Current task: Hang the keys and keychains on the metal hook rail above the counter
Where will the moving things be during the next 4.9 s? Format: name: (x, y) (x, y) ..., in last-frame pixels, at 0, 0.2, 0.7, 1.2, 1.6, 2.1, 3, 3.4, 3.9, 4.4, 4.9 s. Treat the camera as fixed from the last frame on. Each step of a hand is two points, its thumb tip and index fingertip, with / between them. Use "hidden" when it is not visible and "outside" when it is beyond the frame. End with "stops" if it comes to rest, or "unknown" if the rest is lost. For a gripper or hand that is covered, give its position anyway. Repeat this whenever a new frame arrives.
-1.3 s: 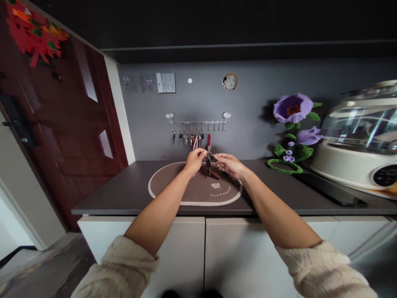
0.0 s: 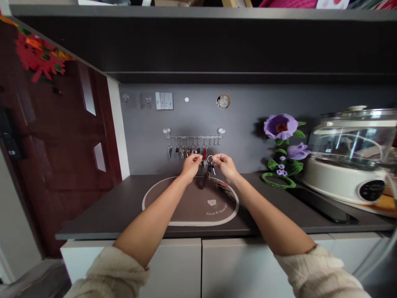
black key bunch with large ring: (210, 167) (212, 159) (211, 151) (210, 151) stops
keys with dark brown strap: (227, 190) (227, 190) (227, 190) (227, 190) (227, 190) (227, 190) (227, 190) (224, 191) (220, 190) (216, 186) (211, 184)
left hand: (202, 157)/(204, 157) (202, 159)/(203, 160) (198, 164)/(200, 165) (199, 164)/(201, 166) (199, 164)/(201, 166) (199, 165)/(201, 167) (205, 174)/(206, 175) (206, 178)/(207, 179) (207, 179)/(208, 179) (212, 177)/(211, 178) (211, 173)/(211, 173)
right hand: (212, 157)/(213, 159) (214, 150)/(215, 152) (214, 143)/(213, 145) (213, 144)/(212, 145) (213, 146)/(212, 147) (213, 148)/(212, 149) (217, 178)/(218, 179) (216, 185)/(223, 186) (215, 184)/(218, 185) (213, 175)/(216, 178) (213, 172)/(213, 173)

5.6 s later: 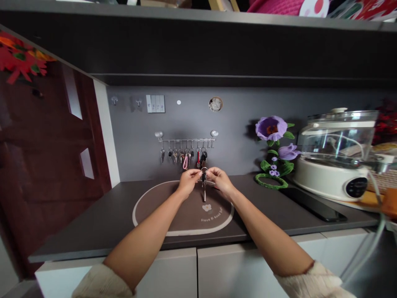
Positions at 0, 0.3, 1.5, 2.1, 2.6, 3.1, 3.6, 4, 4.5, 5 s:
keys with dark brown strap: (204, 181) (206, 171) (210, 159) stops
small key with red tag: (217, 187) (217, 187) (217, 187) (217, 187) (217, 187) (212, 186) (208, 185) (204, 182) (205, 181) (206, 178)
left hand: (203, 173)/(202, 172) (201, 172)/(201, 173) (200, 171)/(200, 174) (200, 174)/(200, 175) (200, 175)/(200, 176) (201, 181)/(201, 179) (202, 183)/(202, 181) (203, 178)/(203, 177) (204, 176)/(204, 177) (202, 174)/(202, 175)
right hand: (207, 171)/(208, 173) (209, 162)/(210, 164) (211, 152)/(211, 152) (213, 156)/(212, 156) (213, 168)/(213, 167) (212, 186)/(212, 186) (208, 184)/(209, 185) (206, 177)/(207, 177) (206, 175)/(206, 175) (208, 173)/(208, 174)

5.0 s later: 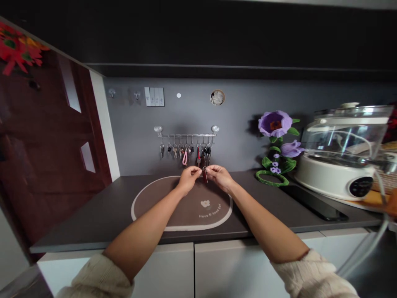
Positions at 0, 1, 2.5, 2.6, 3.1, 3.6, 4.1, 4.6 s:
small key with red tag: (205, 174) (215, 148) (208, 151) (208, 151) (208, 151) hidden hidden hidden
left hand: (202, 170)/(202, 171) (202, 171)/(202, 172) (171, 190)/(152, 156) (168, 196)/(148, 161) (160, 173)/(147, 156) (175, 148)/(168, 146) (184, 147)/(174, 145) (179, 142)/(169, 141)
right hand: (208, 169)/(207, 170) (216, 144)/(215, 143) (193, 179)/(214, 150) (191, 188)/(212, 157) (200, 171)/(208, 153) (199, 150)/(214, 144) (198, 148)/(213, 144) (203, 143)/(212, 141)

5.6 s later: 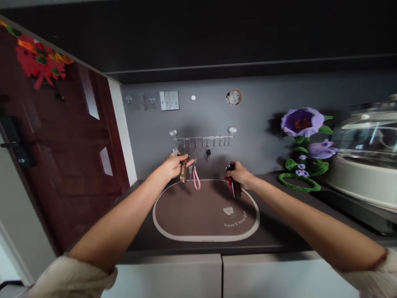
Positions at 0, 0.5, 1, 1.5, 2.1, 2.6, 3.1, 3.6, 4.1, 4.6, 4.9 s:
black key bunch with large ring: (233, 177) (226, 189) stops
keys with dark brown strap: (238, 187) (238, 200) stops
red strap keychain: (231, 183) (224, 199) stops
pink loop keychain: (196, 177) (197, 203) stops
keys with brown and gold strap: (184, 171) (176, 199) (173, 203) stops
round black-headed key: (208, 153) (208, 153) (210, 145) (208, 193) (206, 203) (206, 203) hidden hidden hidden hidden hidden
silver key on ring: hidden hidden hidden hidden hidden hidden hidden hidden (182, 183) (179, 177) (178, 173)
left hand: (188, 157)/(181, 153) (186, 184)/(180, 177) (183, 184)/(182, 181) (183, 182)/(179, 188) (157, 158)/(156, 177) (168, 163)/(166, 170) (178, 181)/(180, 182) (180, 182)/(181, 182) (182, 179)/(183, 180) (180, 173)/(180, 173) (177, 170)/(178, 170)
right hand: (224, 173)/(227, 165) (213, 176)/(218, 173) (212, 142)/(210, 145) (202, 190)/(213, 191) (208, 155)/(209, 173) (185, 156)/(186, 166) (190, 186)/(190, 183) (190, 184)/(189, 184) (183, 177)/(184, 178) (180, 174)/(182, 174) (180, 169)/(181, 170)

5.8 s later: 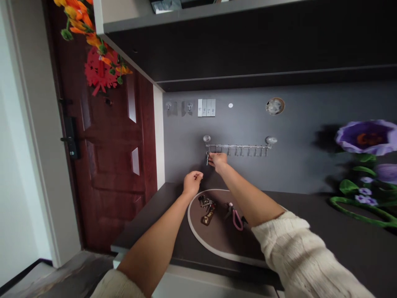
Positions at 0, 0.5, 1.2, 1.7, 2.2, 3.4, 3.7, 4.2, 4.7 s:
small black-headed key: hidden hidden hidden (200, 198) (202, 194) (208, 185) (210, 183) (215, 169) (215, 158)
left hand: (202, 174)/(203, 175) (201, 176)/(202, 177) (201, 191)/(201, 192) (204, 195)/(202, 196) (206, 189)/(205, 190) (209, 179)/(208, 179) (209, 178)/(209, 178) (210, 182)/(209, 185) (210, 181)/(209, 186)
right hand: (210, 153)/(209, 154) (211, 157)/(210, 158) (209, 189)/(208, 190) (209, 198)/(208, 199) (208, 196)/(208, 195) (212, 182)/(212, 182) (213, 179)/(214, 180) (218, 165)/(218, 167) (218, 154)/(218, 156)

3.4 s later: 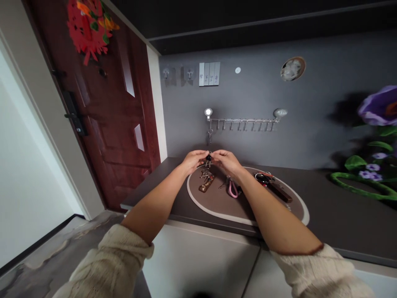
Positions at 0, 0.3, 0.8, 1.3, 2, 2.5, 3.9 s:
small black-headed key: (208, 158) (210, 157) (217, 143) (218, 133) stops
left hand: (210, 153)/(209, 153) (209, 152)/(209, 152) (211, 156)/(210, 159) (210, 155)/(209, 160) (209, 154)/(208, 157) (208, 158)/(207, 157) (209, 161)/(208, 162)
right hand: (212, 155)/(213, 155) (213, 153)/(214, 154) (220, 140)/(220, 141) (221, 129)/(220, 131) (220, 133)/(219, 135) (219, 141)/(217, 142) (211, 165)/(211, 167)

